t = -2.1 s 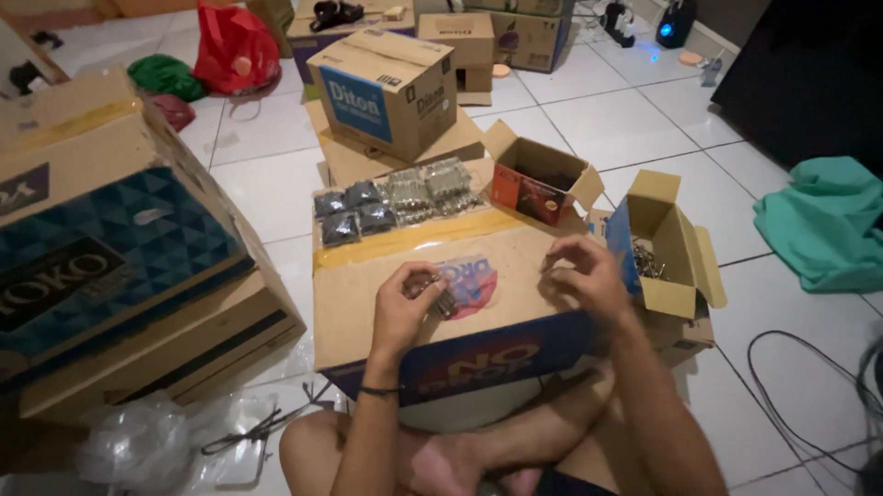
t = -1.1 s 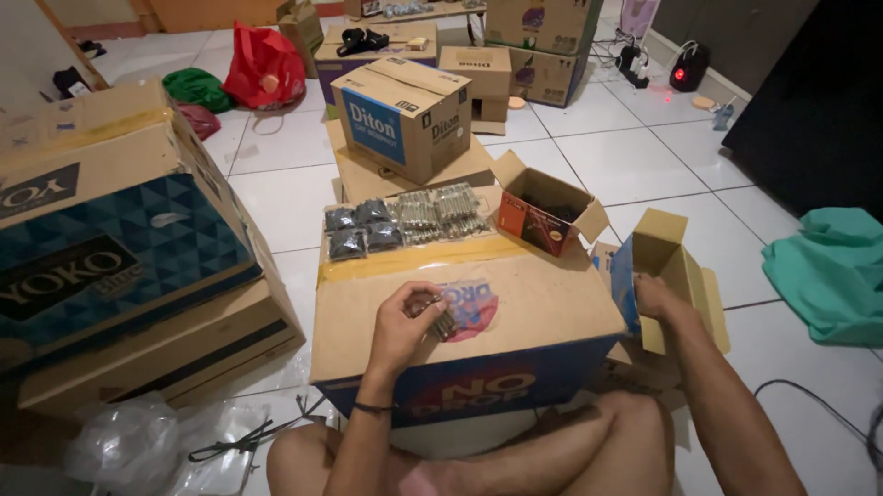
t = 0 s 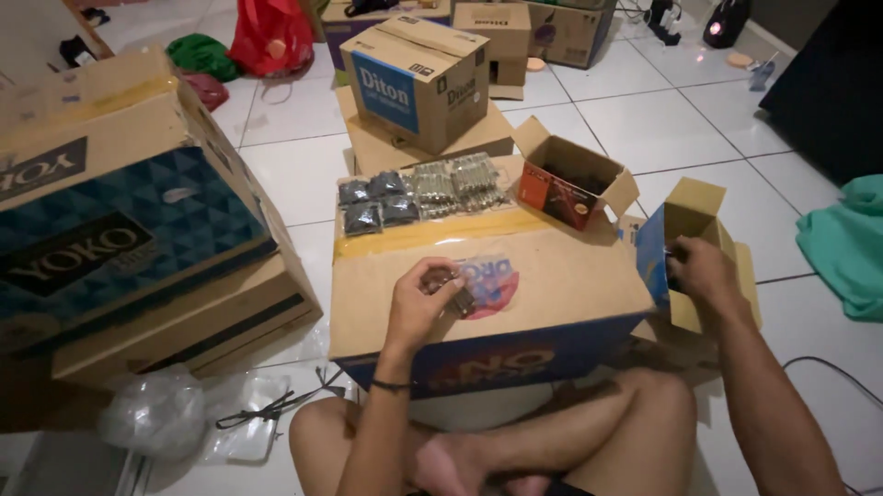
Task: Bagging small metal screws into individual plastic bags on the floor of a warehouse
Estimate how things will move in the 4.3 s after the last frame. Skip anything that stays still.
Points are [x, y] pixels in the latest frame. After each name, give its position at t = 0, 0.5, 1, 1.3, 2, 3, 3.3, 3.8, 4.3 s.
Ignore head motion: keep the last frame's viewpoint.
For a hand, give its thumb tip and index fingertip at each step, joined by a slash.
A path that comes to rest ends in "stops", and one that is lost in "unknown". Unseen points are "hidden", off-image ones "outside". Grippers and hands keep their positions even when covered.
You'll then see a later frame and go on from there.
small clear plastic bag of screws: [459, 292] [459, 292] [460, 293] [462, 290] [478, 284] [466, 294] [468, 294] stops
small metal screw: hidden [685, 246] [683, 248] [657, 235] [499, 261] hidden hidden hidden hidden
left hand: [464, 279]/[456, 269] [464, 281]/[458, 269] [468, 281]/[461, 271] [466, 283]/[460, 268] [468, 279]/[457, 252] [462, 283]/[453, 257] [471, 288]/[460, 258] [470, 290]/[461, 258] [474, 294]/[470, 266]
right hand: [670, 260]/[670, 249] [688, 247]/[685, 239] [686, 246]/[691, 228] [648, 228]/[661, 215] [501, 272]/[514, 253] [498, 316]/[487, 273] [493, 316]/[475, 254] [495, 317]/[469, 271] [509, 301]/[489, 259]

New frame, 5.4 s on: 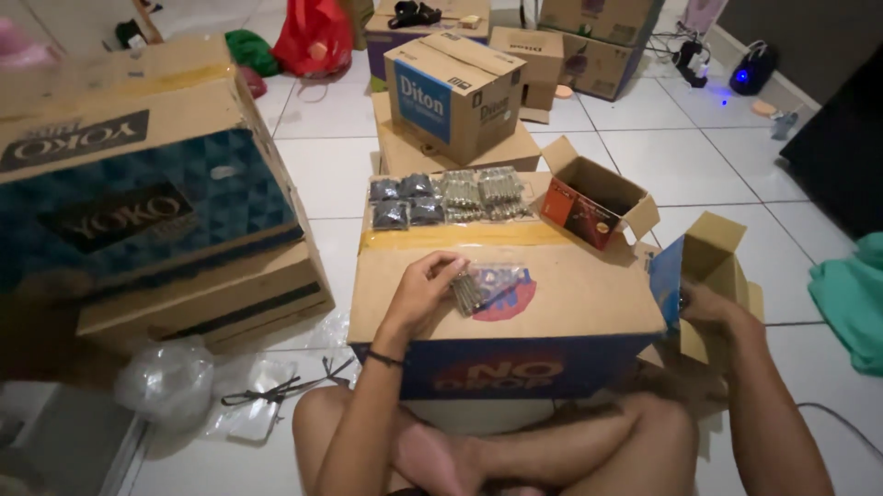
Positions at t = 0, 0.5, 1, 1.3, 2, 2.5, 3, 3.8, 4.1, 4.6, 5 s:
small metal screw: hidden hidden hidden hidden hidden [696, 281] [688, 289] [563, 264] [529, 260] hidden hidden
left hand: [462, 263]/[467, 264] [464, 269]/[468, 262] [464, 269]/[470, 263] [464, 267]/[468, 261] [465, 269]/[470, 262] [463, 268]/[468, 261] [464, 269]/[470, 271] [468, 273]/[472, 263] [469, 271]/[474, 263] [468, 271]/[471, 262] [476, 280]/[476, 264]
right hand: [667, 318]/[657, 278] [660, 310]/[662, 287] [671, 305]/[667, 295] [664, 298]/[668, 285] [664, 301]/[666, 296] [675, 291]/[684, 283] [686, 284]/[686, 284] [576, 259]/[589, 248] [531, 259]/[540, 251] [531, 261]/[529, 256] [505, 294]/[502, 277]

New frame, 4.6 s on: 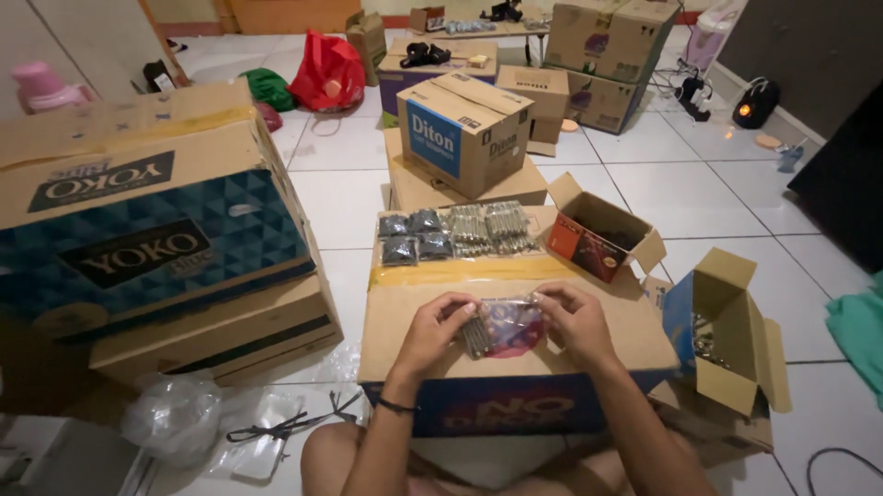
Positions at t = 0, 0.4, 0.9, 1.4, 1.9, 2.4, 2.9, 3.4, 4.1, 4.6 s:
left hand: [474, 306]/[477, 297] [482, 316]/[482, 299] [480, 315]/[475, 302] [482, 315]/[474, 301] [484, 320]/[476, 300] [486, 323]/[477, 301] [489, 325]/[480, 294] [488, 327]/[480, 301] [508, 323]/[492, 288] [510, 319]/[513, 313]
right hand: [538, 297]/[536, 291] [512, 330]/[509, 313] [511, 313]/[517, 305] [503, 329]/[497, 313] [496, 328]/[492, 309] [505, 318]/[510, 308] [506, 323]/[497, 314] [509, 324]/[506, 314] [490, 329]/[496, 335] [514, 320]/[513, 313]

